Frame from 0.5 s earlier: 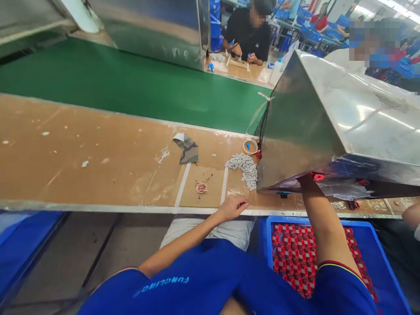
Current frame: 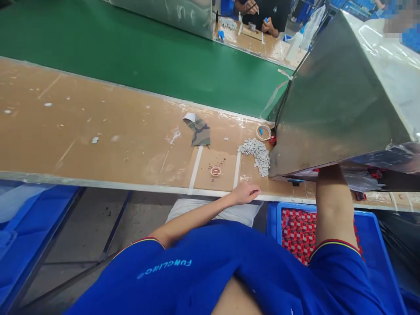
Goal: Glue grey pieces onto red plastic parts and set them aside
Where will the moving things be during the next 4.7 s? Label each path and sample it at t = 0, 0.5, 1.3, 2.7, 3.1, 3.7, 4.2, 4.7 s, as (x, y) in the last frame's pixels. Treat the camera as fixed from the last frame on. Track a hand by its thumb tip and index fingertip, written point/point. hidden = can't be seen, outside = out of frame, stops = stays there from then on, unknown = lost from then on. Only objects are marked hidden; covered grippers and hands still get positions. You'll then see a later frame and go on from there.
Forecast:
red plastic part with grey stripe: hidden hidden (187, 158) (203, 188) stops
thin white glue stick: (217, 171) (217, 171) (217, 171) (219, 173) (221, 173) (213, 185) (217, 181) (218, 175)
left hand: (259, 195)/(258, 199) (217, 215)/(219, 219) (173, 185)/(178, 173) (205, 191)/(210, 181) stops

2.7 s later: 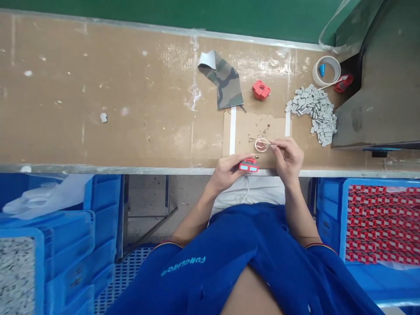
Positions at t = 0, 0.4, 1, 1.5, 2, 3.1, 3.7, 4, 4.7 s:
red plastic part with grey stripe: (248, 165) (250, 164) (251, 165) (250, 164) (249, 164) (247, 166) (248, 169) (250, 170) (250, 174)
thin white glue stick: (267, 144) (269, 144) (262, 162) (268, 156) (265, 148) stops
left hand: (251, 169)/(257, 156) (253, 170)/(254, 157) (254, 169)/(255, 159) (254, 168)/(254, 158) (251, 169)/(253, 155) (249, 172)/(253, 156) (251, 173)/(255, 158) (251, 174)/(258, 160) (250, 177)/(259, 165)
right hand: (272, 145)/(268, 145) (276, 144)/(276, 143) (267, 165)/(269, 163) (275, 160)/(276, 159) (300, 137)/(294, 132) (300, 124)/(295, 125) (257, 166)/(254, 167) (257, 166)/(256, 172) (257, 172)/(254, 175)

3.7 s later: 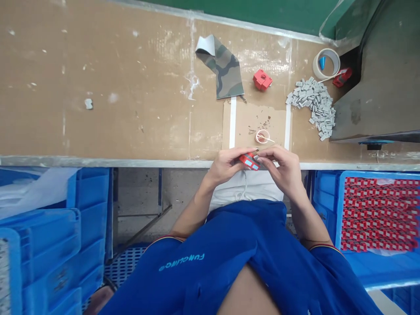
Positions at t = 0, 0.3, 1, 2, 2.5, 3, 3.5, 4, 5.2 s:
red plastic part with grey stripe: (249, 161) (250, 162) (251, 166) (247, 156) (249, 157) (247, 156) (244, 156) (315, 178) hidden
red plastic part with grey stripe: (262, 81) (262, 81) (262, 81) (262, 81) (262, 81) (262, 81) (262, 81) (262, 81) (237, 136)
left hand: (251, 166)/(256, 150) (251, 166)/(259, 151) (251, 169)/(260, 156) (252, 168)/(253, 151) (251, 169)/(252, 151) (250, 168)/(252, 150) (247, 166)/(249, 150) (270, 153)/(279, 129) (233, 136)/(233, 113)
right hand: (258, 157)/(256, 158) (258, 158)/(257, 163) (258, 164)/(255, 167) (253, 162)/(250, 165) (253, 164)/(252, 168) (253, 164)/(250, 167) (249, 162)/(250, 169) (328, 186)/(326, 192) unknown

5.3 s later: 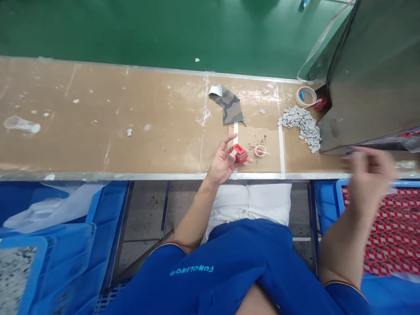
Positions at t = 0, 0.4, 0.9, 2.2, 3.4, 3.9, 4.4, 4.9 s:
red plastic part with grey stripe: (239, 154) (238, 156) (238, 157) (248, 167) stops
thin white glue stick: (264, 152) (263, 150) (265, 148) (260, 161) (263, 152) stops
small grey plastic piece: hidden hidden hidden hidden hidden (281, 153) (254, 167) (254, 166)
left hand: (234, 154)/(235, 137) (236, 158)/(245, 147) (231, 157)/(243, 155) (255, 173)/(253, 163) (251, 172)/(254, 157) (252, 174)/(251, 161) stops

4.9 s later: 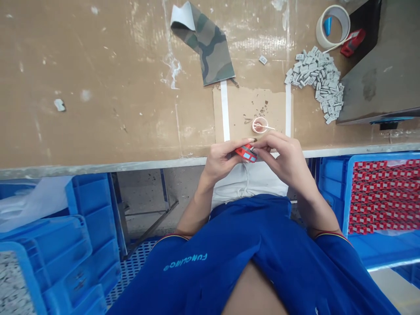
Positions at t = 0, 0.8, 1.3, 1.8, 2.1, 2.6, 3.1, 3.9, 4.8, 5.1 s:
red plastic part with grey stripe: (246, 153) (246, 155) (247, 161) (248, 161) (249, 161) (245, 150) (247, 149) (237, 146) (239, 150) (241, 151)
small grey plastic piece: (253, 149) (253, 152) (255, 159) (254, 159) (255, 159) hidden hidden hidden hidden hidden
left hand: (250, 157)/(252, 140) (250, 159)/(253, 143) (250, 163)/(253, 148) (250, 161)/(256, 151) (253, 168)/(257, 149) (249, 161)/(251, 141) (250, 163)/(251, 140) (238, 160)/(243, 137) (238, 158)/(242, 142) (241, 157)/(242, 143)
right hand: (254, 150)/(253, 155) (255, 151)/(256, 162) (258, 159)/(254, 159) (258, 160)/(258, 169) (256, 160)/(253, 161) (253, 156)/(250, 158) (254, 157)/(250, 159) (252, 163)/(246, 159) (244, 165)/(244, 154) (243, 166)/(250, 146)

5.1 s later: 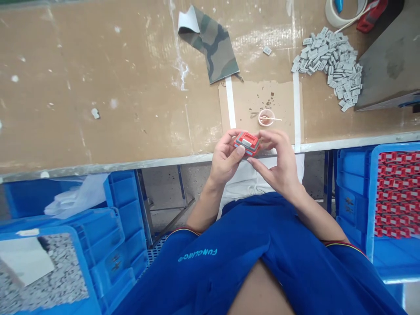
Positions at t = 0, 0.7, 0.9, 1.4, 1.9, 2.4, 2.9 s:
red plastic part with grey stripe: (247, 144) (268, 150) (268, 149) (266, 155) (264, 152) (265, 152) (293, 159)
left hand: (247, 149)/(248, 136) (263, 158)/(262, 151) (263, 157)/(262, 151) (264, 161)/(260, 160) (259, 163)/(259, 150) (267, 167)/(270, 141) (286, 168)/(305, 141)
right hand: (249, 159)/(255, 138) (266, 162)/(266, 139) (265, 160)/(262, 139) (265, 164)/(259, 146) (263, 163)/(257, 143) (273, 162)/(272, 147) (315, 167)/(306, 171)

